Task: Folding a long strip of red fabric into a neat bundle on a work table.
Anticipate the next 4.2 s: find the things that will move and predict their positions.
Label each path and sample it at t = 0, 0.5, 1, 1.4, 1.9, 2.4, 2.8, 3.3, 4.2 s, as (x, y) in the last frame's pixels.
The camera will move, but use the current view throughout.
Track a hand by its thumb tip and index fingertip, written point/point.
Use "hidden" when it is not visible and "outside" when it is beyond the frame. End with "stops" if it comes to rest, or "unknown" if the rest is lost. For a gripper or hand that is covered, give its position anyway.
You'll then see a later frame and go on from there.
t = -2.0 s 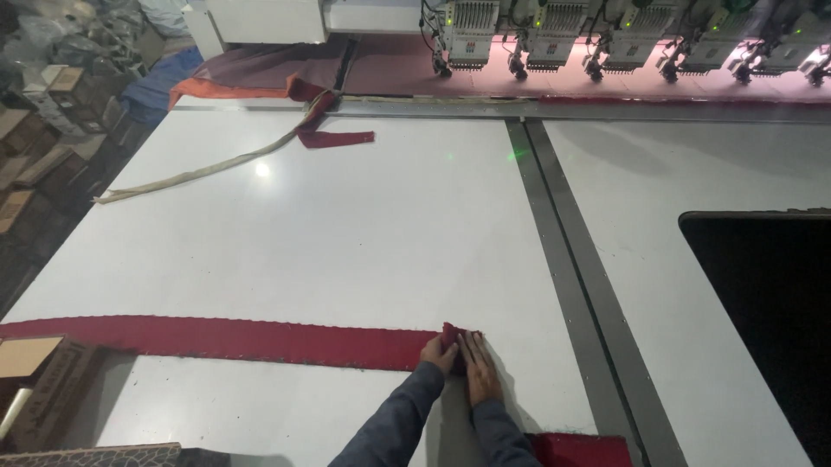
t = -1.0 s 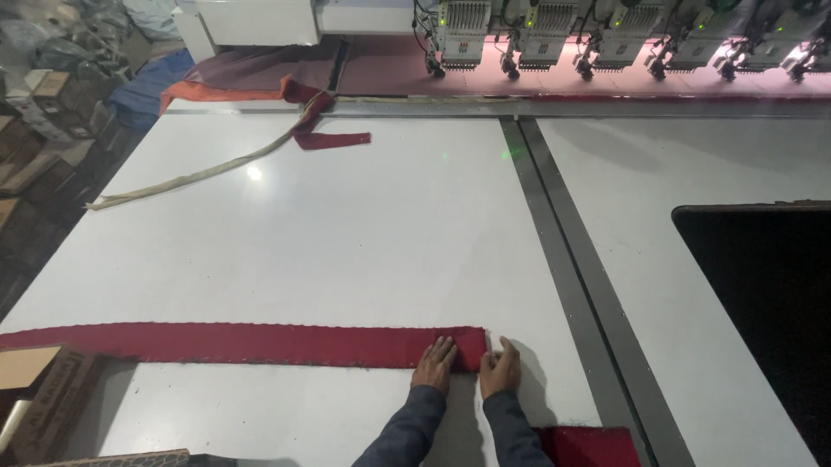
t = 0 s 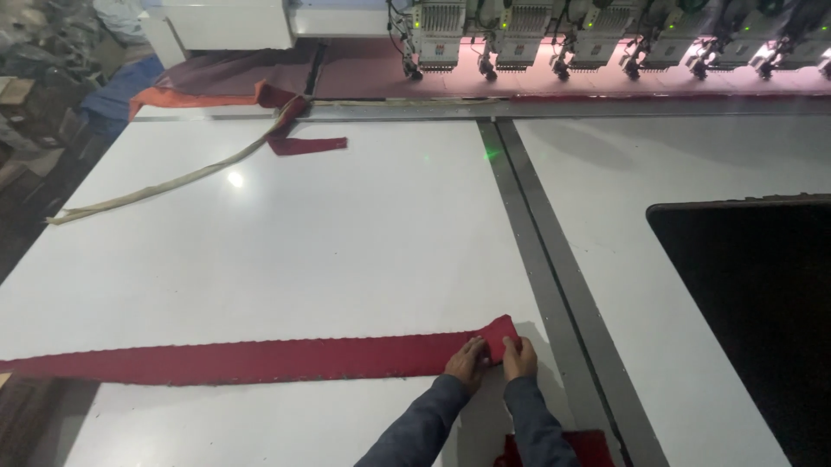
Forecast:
long red fabric strip: (273, 361) (272, 362) (264, 360) (257, 360) (246, 362) stops
left hand: (486, 359)/(487, 339) (471, 320)/(464, 324) (445, 333)/(446, 326) (438, 330)/(440, 331) (422, 336)/(430, 338) (435, 334)/(423, 323) (430, 353)/(438, 325) (444, 375)/(443, 343) (428, 373)/(441, 343)
right hand: (507, 337)/(507, 345) (472, 338)/(476, 334) (457, 372)/(473, 327) (462, 361)/(475, 326) (474, 380)/(449, 338) (476, 373)/(453, 345) (467, 382)/(453, 344) (451, 372)/(448, 342) (460, 355)/(468, 354)

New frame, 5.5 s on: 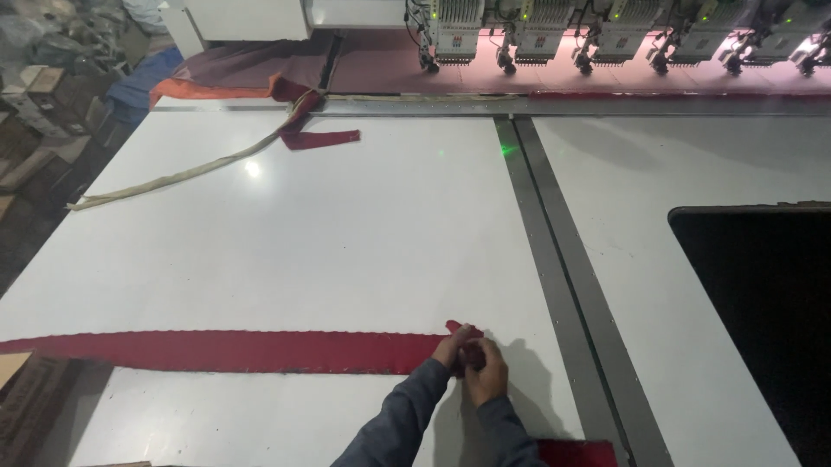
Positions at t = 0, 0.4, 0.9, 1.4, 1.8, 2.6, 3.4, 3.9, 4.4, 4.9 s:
left hand: (466, 326)/(480, 340) (452, 343)/(455, 345) (442, 347)/(435, 324) (447, 373)/(450, 345) (441, 373)/(450, 345) (442, 374)/(452, 342) (439, 327)/(432, 325) (441, 325)/(442, 316) (460, 326)/(463, 323) (475, 338)/(467, 335)
right hand: (468, 356)/(470, 341) (478, 381)/(456, 337) (471, 384)/(456, 342) (463, 373)/(462, 337) (466, 355)/(480, 350) (451, 359)/(465, 351) (434, 360)/(438, 339) (419, 360)/(439, 329) (475, 350)/(481, 326) (512, 373)/(499, 335)

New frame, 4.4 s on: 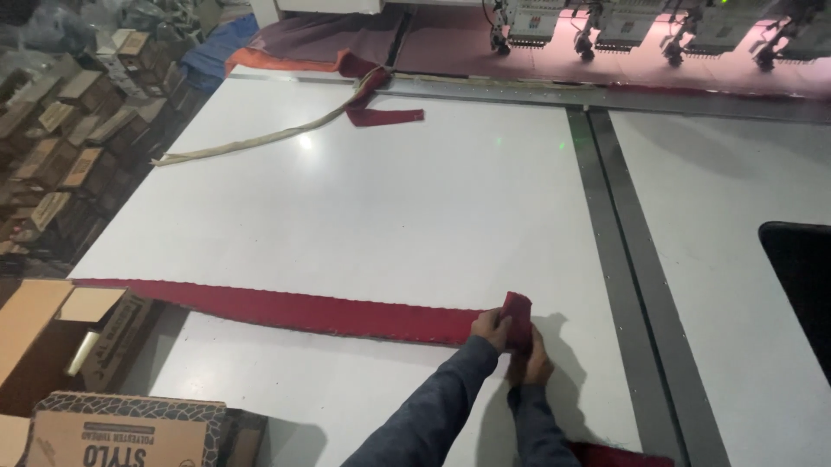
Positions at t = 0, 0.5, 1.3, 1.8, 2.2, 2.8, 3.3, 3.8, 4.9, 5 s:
left hand: (508, 320)/(511, 317) (520, 334)/(511, 330) (501, 342)/(497, 313) (494, 350)/(510, 337) (495, 352)/(508, 338) (500, 350)/(504, 327) (504, 366)/(496, 319) (495, 357)/(494, 323) (525, 326)/(505, 322) (529, 325)/(502, 321)
right hand: (521, 346)/(530, 323) (557, 375)/(549, 334) (539, 373)/(530, 336) (535, 356)/(542, 334) (532, 352)/(547, 344) (532, 340)/(541, 341) (534, 342)/(543, 343) (530, 340)/(542, 339) (526, 342)/(531, 335) (526, 351)/(521, 335)

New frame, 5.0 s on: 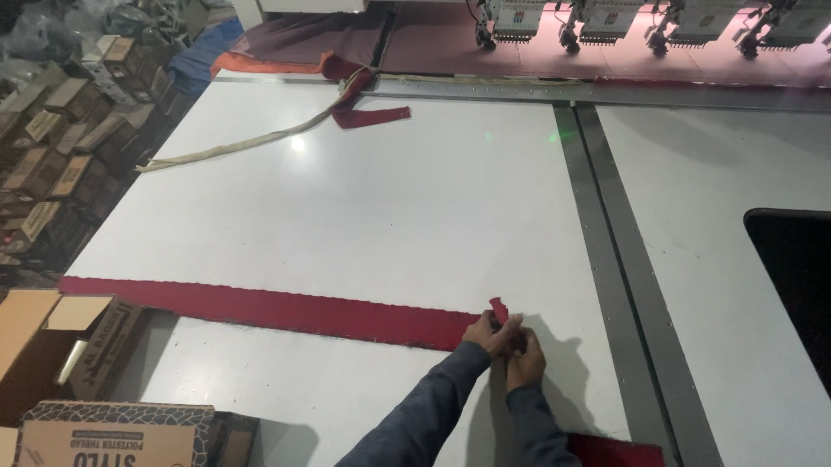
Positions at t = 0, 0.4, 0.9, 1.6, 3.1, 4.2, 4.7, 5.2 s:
left hand: (517, 318)/(493, 315) (481, 317)/(481, 317) (481, 314)/(481, 312) (481, 322)/(472, 316) (493, 347)/(493, 331) (472, 350)/(483, 330) (489, 341)/(493, 334) (513, 317)/(491, 335)
right hand: (516, 345)/(511, 328) (479, 348)/(501, 319) (494, 342)/(510, 315) (523, 361)/(504, 333) (516, 336)/(524, 334) (506, 345)/(512, 343) (517, 340)/(531, 335) (500, 338)/(506, 329)

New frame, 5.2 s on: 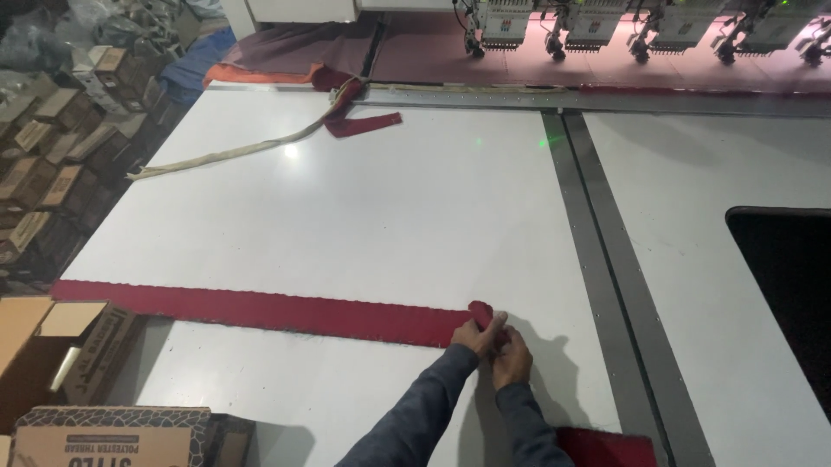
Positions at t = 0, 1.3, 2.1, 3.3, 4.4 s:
left hand: (504, 315)/(483, 333) (449, 320)/(448, 329) (444, 318)/(434, 320) (436, 332)/(446, 322) (416, 331)/(424, 320)
right hand: (492, 336)/(499, 328) (483, 349)/(463, 317) (476, 352)/(458, 321) (463, 335)/(461, 325) (447, 331)/(461, 324)

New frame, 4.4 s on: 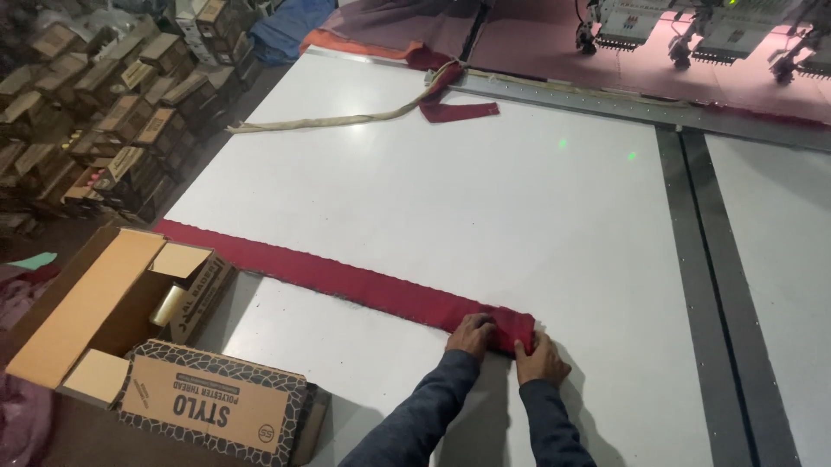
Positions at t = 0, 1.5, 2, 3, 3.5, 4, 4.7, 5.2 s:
long red fabric strip: (356, 284) (353, 286) (349, 282) (339, 281) stops
left hand: (484, 333)/(493, 324) (480, 347)/(481, 306) (473, 329)/(476, 308) (510, 303)/(502, 320) (490, 312)/(489, 317) (485, 313)/(480, 319) (475, 314)/(462, 293) (473, 324)/(481, 307)
right hand: (517, 341)/(533, 336) (523, 330)/(524, 339) (513, 329)/(522, 334) (505, 330)/(511, 315) (506, 352)/(510, 307) (502, 337)/(504, 308) (504, 353)/(490, 316) (486, 351)/(489, 315)

